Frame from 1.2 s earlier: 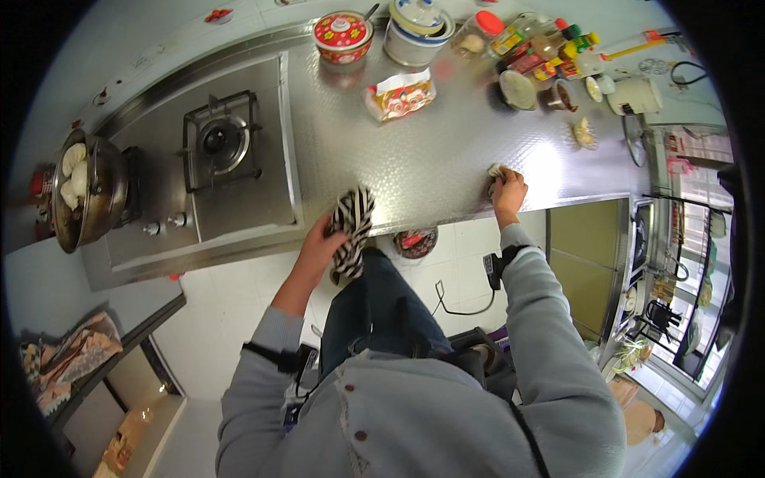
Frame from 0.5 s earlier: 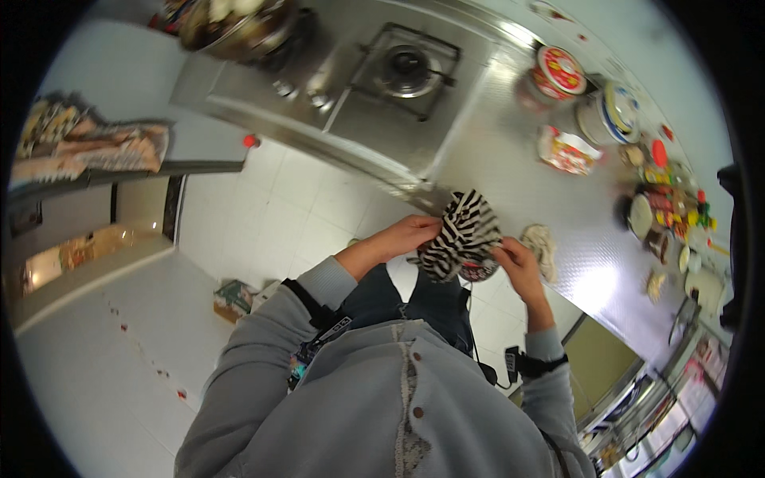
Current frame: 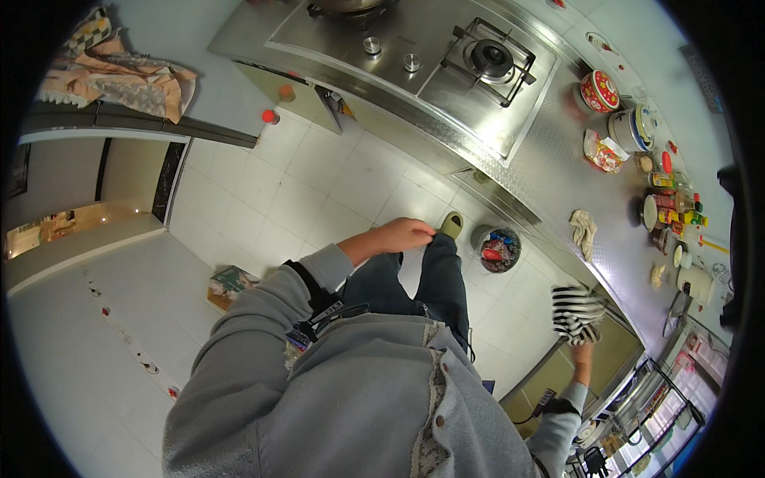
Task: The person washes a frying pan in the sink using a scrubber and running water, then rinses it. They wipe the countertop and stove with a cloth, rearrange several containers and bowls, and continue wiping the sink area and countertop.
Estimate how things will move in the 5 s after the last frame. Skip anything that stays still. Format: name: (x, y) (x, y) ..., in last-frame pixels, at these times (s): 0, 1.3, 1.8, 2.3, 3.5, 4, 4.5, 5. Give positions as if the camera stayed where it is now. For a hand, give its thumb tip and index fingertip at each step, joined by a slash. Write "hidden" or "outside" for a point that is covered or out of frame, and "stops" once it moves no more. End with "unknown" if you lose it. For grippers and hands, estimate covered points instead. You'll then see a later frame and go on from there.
black and white striped cloth: (576, 313) (311, 173) (293, 91) hidden hidden hidden hidden hidden
beige dishcloth: (582, 231) (582, 231) (582, 231) (582, 231) (582, 231) (560, 235) (586, 358) (610, 408)
left hand: (428, 240)/(431, 233) (309, 181)/(302, 163) (293, 247)/(291, 243) (281, 279)/(283, 276) (336, 206)/(341, 193) (410, 238)/(412, 224) (565, 294)/(566, 286) (613, 400)/(611, 393)
right hand: (583, 326)/(582, 325) (323, 164)/(326, 152) (300, 89)/(295, 92) (338, 60)/(342, 51) (556, 249)/(566, 240) (552, 244)/(560, 234) (587, 365)/(590, 355) (609, 419)/(612, 408)

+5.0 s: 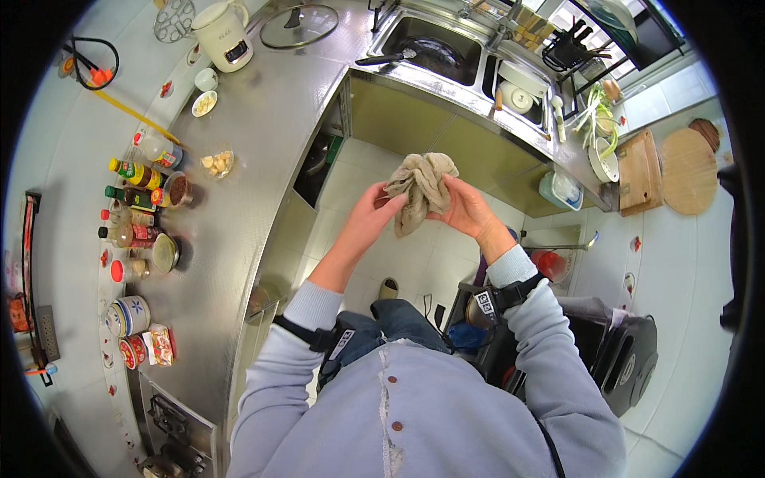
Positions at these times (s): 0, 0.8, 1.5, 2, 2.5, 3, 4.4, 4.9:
beige dishcloth: (420, 188) (354, 29) outside outside outside outside outside outside
left hand: (397, 198)/(394, 189) (324, 18)/(363, 13) outside outside outside outside outside outside
right hand: (447, 173)/(423, 170) (386, 49)/(379, 31) outside outside outside outside stops

